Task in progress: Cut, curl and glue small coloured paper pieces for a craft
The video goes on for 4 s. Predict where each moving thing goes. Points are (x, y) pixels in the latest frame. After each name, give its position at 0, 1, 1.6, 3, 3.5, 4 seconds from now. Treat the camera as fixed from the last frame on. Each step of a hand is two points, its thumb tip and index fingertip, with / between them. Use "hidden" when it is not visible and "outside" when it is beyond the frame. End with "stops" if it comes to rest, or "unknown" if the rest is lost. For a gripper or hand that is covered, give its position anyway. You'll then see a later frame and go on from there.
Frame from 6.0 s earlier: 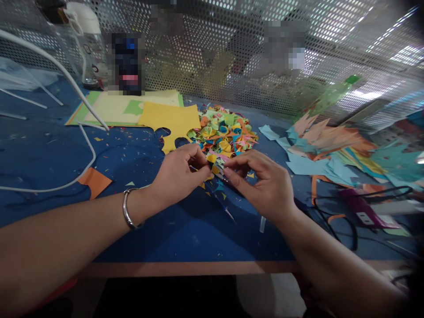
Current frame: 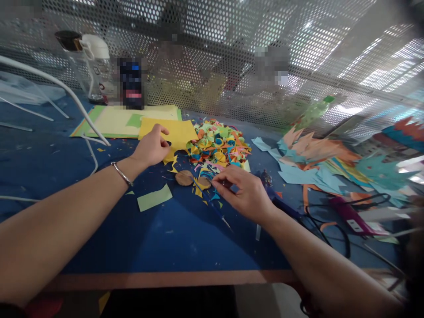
yellow paper sheet: (168, 133) (220, 159) (231, 155) (181, 125) (191, 138) (189, 137)
round wooden disc: (203, 183) (203, 183) hidden (197, 163) stops
left hand: (168, 148)/(168, 135) (184, 161)/(187, 157) (219, 160)/(188, 182) (193, 161)/(179, 150) (186, 157)/(181, 160) (205, 169)/(193, 157)
right hand: (216, 183)/(215, 187) (237, 160)/(234, 159) (245, 156)/(241, 158) (198, 174)/(197, 156) (202, 171)/(198, 154) (204, 173)/(195, 157)

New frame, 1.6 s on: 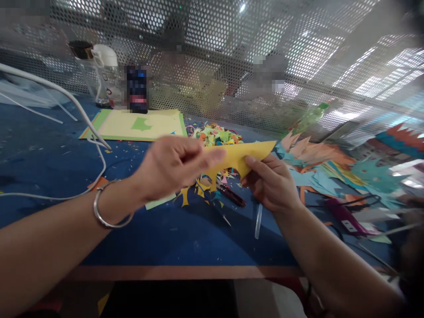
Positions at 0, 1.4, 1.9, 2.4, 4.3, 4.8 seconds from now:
yellow paper sheet: (233, 156) (188, 129) (197, 140) (195, 140) (199, 144) (200, 143)
left hand: (223, 160)/(195, 180) (197, 162)/(184, 152) (190, 158)/(187, 161) (209, 169)/(198, 158) (205, 155)/(200, 163) unknown
right hand: (245, 157)/(242, 160) (203, 174)/(202, 157) (205, 171)/(203, 156) (207, 173)/(200, 158) (207, 175)/(199, 160) (207, 176)/(199, 159)

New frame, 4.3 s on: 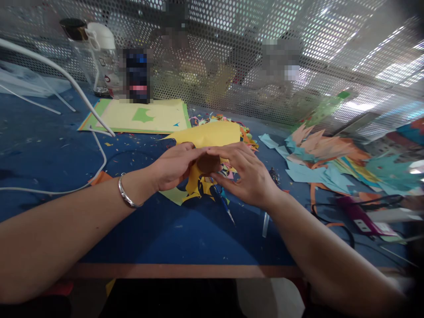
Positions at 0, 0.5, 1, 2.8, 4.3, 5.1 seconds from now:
yellow paper sheet: (207, 138) (208, 137) (209, 135) (211, 119) (196, 142) (194, 135)
round wooden disc: (209, 163) (208, 164) (208, 164) hidden (209, 144) (209, 138)
dark thread snips: hidden hidden hidden (235, 190) (227, 160) (230, 159)
right hand: (214, 172)/(206, 155) (213, 173)/(206, 155) (213, 173)/(207, 157) (220, 157)/(224, 166) (221, 162)/(230, 169) (233, 143)/(220, 155)

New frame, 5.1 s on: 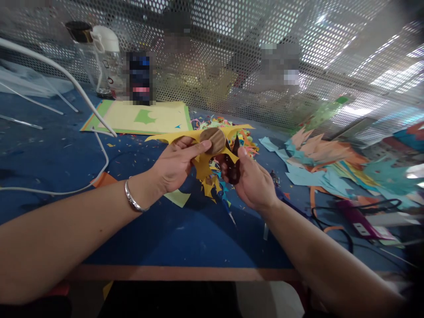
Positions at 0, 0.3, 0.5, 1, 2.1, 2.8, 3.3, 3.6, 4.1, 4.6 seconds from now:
yellow paper sheet: (197, 138) (213, 128) (217, 130) (221, 135) (221, 130) (217, 130) (227, 138) (229, 136) (234, 137) (233, 137)
round wooden disc: (212, 141) (212, 143) (214, 146) (218, 150) (211, 146) (206, 143) (218, 155) stops
left hand: (214, 142)/(206, 144) (217, 145)/(212, 142) (220, 148)/(212, 147) (222, 152)/(214, 152) (218, 148)/(204, 135) (213, 145)/(199, 130) (224, 158)/(213, 142) (222, 158)/(211, 142) (222, 157)/(209, 138) (220, 159)/(210, 138)
right hand: (235, 146)/(223, 157) (233, 150)/(231, 163) (234, 149)/(231, 165) (234, 149)/(234, 165) (230, 152)/(230, 168) (235, 151)/(230, 168) (234, 152)/(230, 169) (234, 151)/(230, 169) (233, 152)/(231, 170) (232, 154)/(233, 172)

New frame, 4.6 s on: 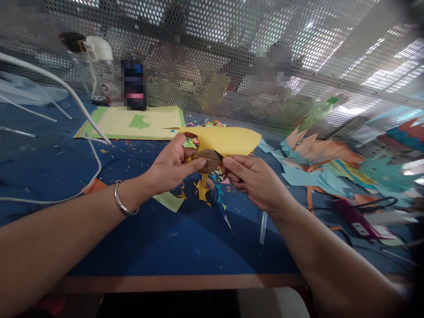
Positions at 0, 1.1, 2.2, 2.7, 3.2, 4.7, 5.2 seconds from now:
yellow paper sheet: (223, 140) (218, 147) (216, 153) (216, 151) (217, 150) (213, 173) (207, 155)
round wooden disc: (207, 161) (210, 172) (208, 180) (206, 184) (205, 185) (224, 159) (217, 168)
dark thread snips: (225, 162) (223, 168) (221, 173) (219, 178) (219, 178) (248, 156) (239, 162)
left hand: (210, 162)/(201, 142) (210, 176)/(209, 140) (209, 188)/(216, 156) (209, 193)/(218, 162) (202, 180)/(210, 153) (202, 138)/(209, 150) (228, 172)/(217, 162)
right hand: (222, 157)/(225, 175) (221, 168)/(234, 184) (219, 174)/(228, 187) (215, 182)/(227, 189) (215, 183)/(222, 188) (229, 161)/(238, 162) (223, 167)/(230, 169)

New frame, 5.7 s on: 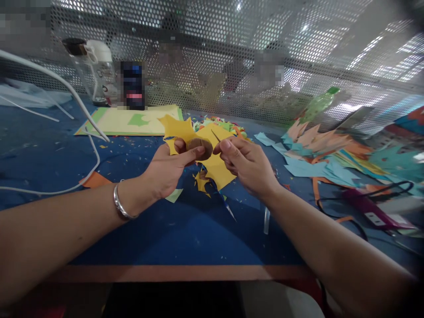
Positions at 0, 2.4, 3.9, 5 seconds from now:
yellow paper sheet: (205, 143) hidden (208, 134) (214, 136)
dark thread snips: (223, 146) (200, 189) (216, 148) (216, 148)
right hand: (220, 140)/(217, 157) (177, 209)/(194, 192) (213, 141)/(219, 163) (213, 144)/(225, 165)

